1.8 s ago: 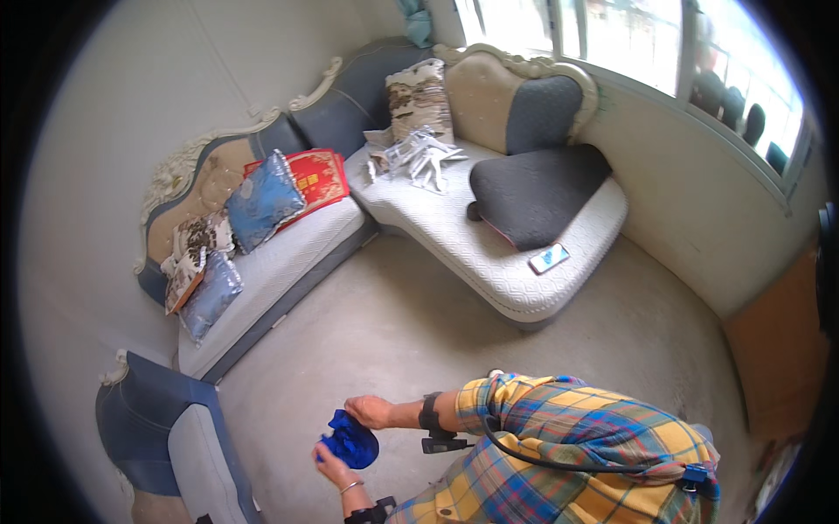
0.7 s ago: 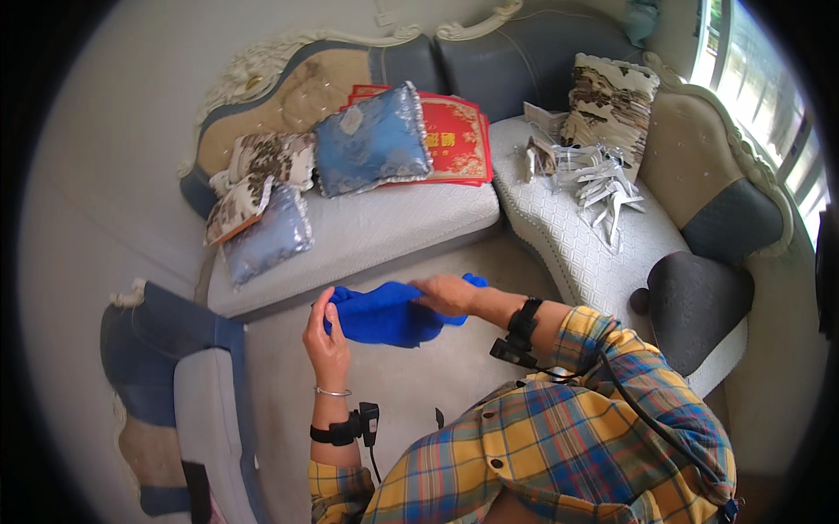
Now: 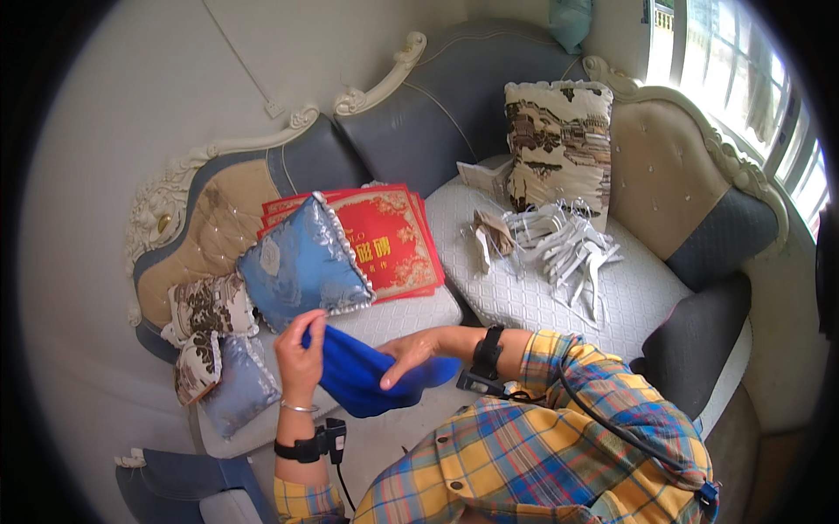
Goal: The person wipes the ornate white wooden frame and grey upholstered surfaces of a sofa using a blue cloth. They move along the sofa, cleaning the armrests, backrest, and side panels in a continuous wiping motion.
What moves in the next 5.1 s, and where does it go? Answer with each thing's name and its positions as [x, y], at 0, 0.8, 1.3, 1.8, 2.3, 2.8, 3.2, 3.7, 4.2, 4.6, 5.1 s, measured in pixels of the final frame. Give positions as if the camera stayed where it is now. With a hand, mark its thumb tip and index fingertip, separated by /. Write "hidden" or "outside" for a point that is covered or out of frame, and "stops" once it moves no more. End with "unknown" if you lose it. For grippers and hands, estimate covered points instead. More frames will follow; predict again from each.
blue cloth: [367, 375] [422, 193] [445, 189] [472, 187] [466, 198] [505, 201] [585, 215] [566, 228] [515, 140] [473, 97] [431, 95]
left hand: [322, 318]/[323, 314] [403, 226]/[409, 227] [423, 219]/[429, 213] [421, 199]/[437, 196] [426, 168]/[434, 163] [514, 236]/[533, 209] [374, 249]/[376, 244] [339, 249]/[340, 241] [304, 251]/[306, 249] [303, 219]/[303, 216] [308, 153]/[299, 144]
right hand: [382, 390]/[365, 377] [394, 192]/[398, 188] [417, 172]/[422, 169] [481, 157]/[485, 164] [518, 184]/[525, 186] [528, 221]/[517, 231] [603, 226]/[594, 233] [594, 252]/[589, 259] [531, 148]/[535, 156] [475, 93]/[482, 96] [412, 94]/[416, 88]

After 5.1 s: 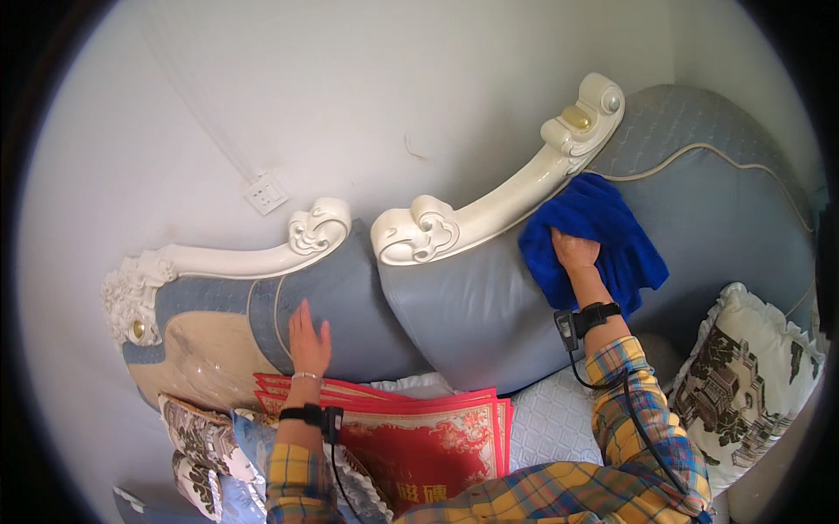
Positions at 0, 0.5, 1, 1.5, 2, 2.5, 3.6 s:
blue cloth: [594, 233] [570, 255] [467, 284] [655, 187] [514, 266] [508, 220] [480, 227]
left hand: [321, 323]/[305, 300] [325, 289]/[318, 272] [325, 289]/[318, 271] [324, 289]/[318, 272] [327, 288]/[321, 269] stops
right hand: [556, 217]/[565, 203] [512, 250]/[519, 231] [414, 298]/[409, 286] [637, 173]/[639, 159] [511, 245]/[517, 247] [459, 196]/[471, 198] [463, 226]/[460, 216]

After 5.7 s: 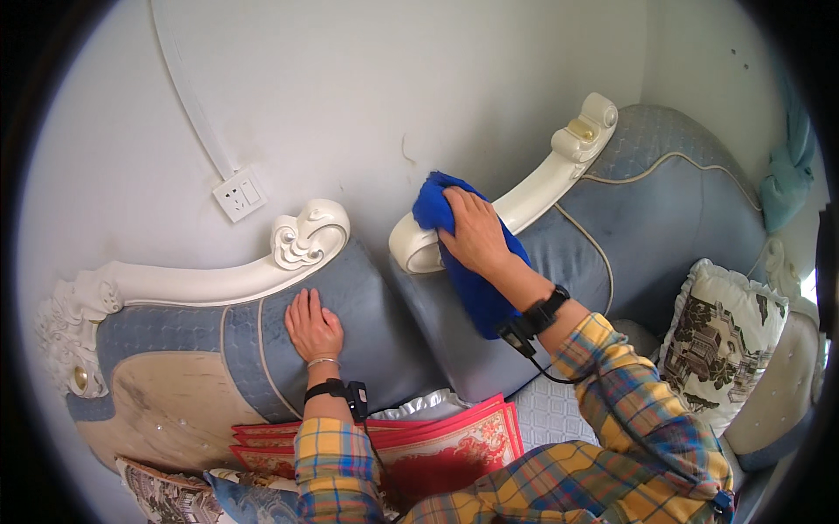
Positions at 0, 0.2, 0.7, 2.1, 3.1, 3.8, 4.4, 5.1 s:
blue cloth: [461, 246] [448, 242] [446, 245] [505, 240] [529, 238] [527, 239] [529, 239] [560, 158]
left hand: [324, 310]/[313, 290] [323, 310]/[312, 290] [318, 311]/[309, 291] [314, 312]/[305, 292] [320, 309]/[310, 289] [318, 309]/[309, 289] [408, 213]/[398, 201] [416, 220]/[404, 223]
right hand: [442, 227]/[446, 190] [413, 197]/[416, 186] [391, 309]/[381, 291] [490, 249]/[495, 221] [491, 261]/[498, 229] [493, 275]/[500, 237] [512, 247]/[516, 230] [550, 147]/[552, 126]

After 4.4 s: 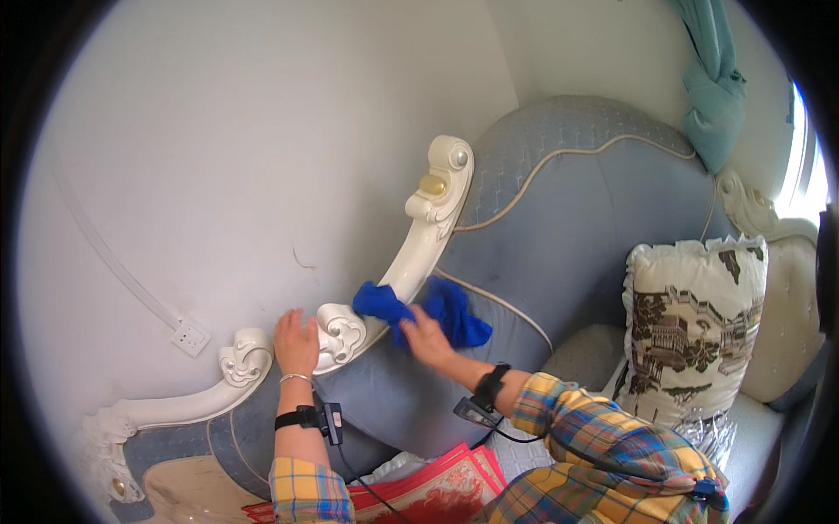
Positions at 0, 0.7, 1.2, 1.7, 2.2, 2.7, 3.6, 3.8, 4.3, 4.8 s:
blue cloth: [422, 309] [427, 221] [440, 256] [445, 230] [453, 262] [436, 244] [468, 183] [448, 185] [488, 191] [447, 340]
left hand: [306, 324]/[298, 315] [317, 326]/[310, 330] [318, 323]/[313, 327] [317, 328]/[310, 332] [318, 322]/[312, 327] [316, 326]/[310, 330] [312, 331]/[307, 333] [309, 334]/[303, 334] [308, 331]/[304, 332] [310, 324]/[305, 326]
right hand: [404, 324]/[410, 304] [413, 214]/[409, 193] [450, 274]/[437, 263] [424, 185]/[427, 168] [464, 228]/[453, 209] [423, 205]/[426, 190] [433, 164]/[431, 146] [424, 138]/[437, 134] [490, 160]/[492, 160] [418, 336]/[418, 328]

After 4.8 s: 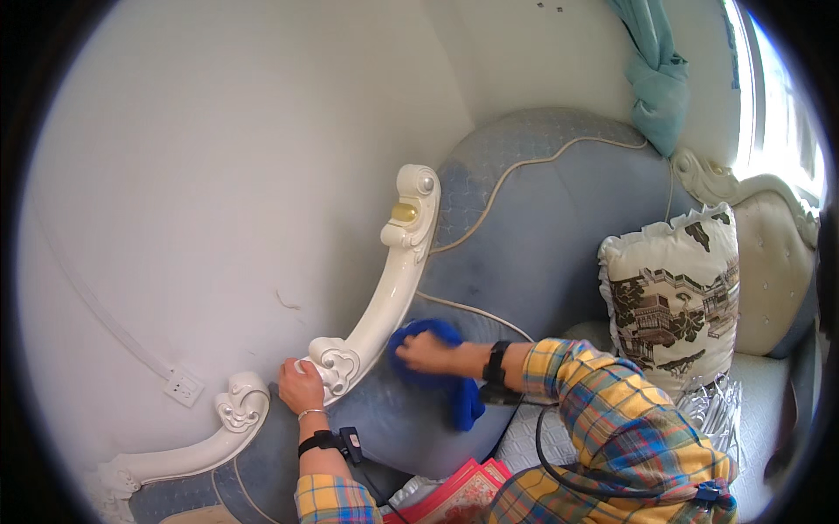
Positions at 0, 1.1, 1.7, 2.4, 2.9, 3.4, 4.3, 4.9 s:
blue cloth: [438, 360] [445, 349] [467, 230] [430, 375] [470, 203] [636, 160] [544, 116] [607, 131]
left hand: [302, 362]/[297, 365] [300, 363]/[295, 365] [300, 365]/[296, 368] [297, 365]/[291, 365] [291, 378]/[286, 377] [288, 386]/[284, 386] [284, 386]/[279, 389] [287, 380]/[282, 381]
right hand: [409, 360]/[408, 352] [409, 376]/[393, 358] [455, 194]/[446, 177] [411, 367]/[404, 340] [447, 179]/[442, 171] [633, 123]/[635, 125] [553, 105]/[556, 108] [586, 119]/[587, 121]

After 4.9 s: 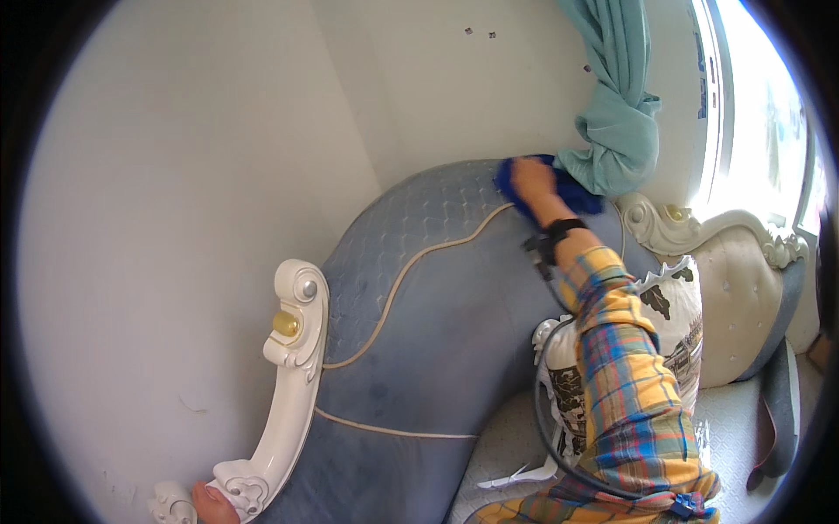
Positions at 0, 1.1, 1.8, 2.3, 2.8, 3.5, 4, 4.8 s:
blue cloth: [544, 183] [402, 302] [606, 229] [492, 250] [593, 228] [417, 386] [583, 261] [509, 295]
left hand: [209, 485]/[205, 484] [207, 481]/[204, 480] [203, 487]/[201, 488] [195, 479]/[189, 477] [201, 486]/[194, 485] [199, 476]/[196, 473] [199, 482]/[195, 479] [191, 478]/[189, 477]
right hand: [518, 171]/[519, 172] [362, 310]/[363, 292] [573, 209]/[580, 201] [501, 220]/[500, 215] [616, 199]/[617, 204] [387, 411]/[379, 389] [572, 252]/[594, 249] [486, 317]/[498, 300]

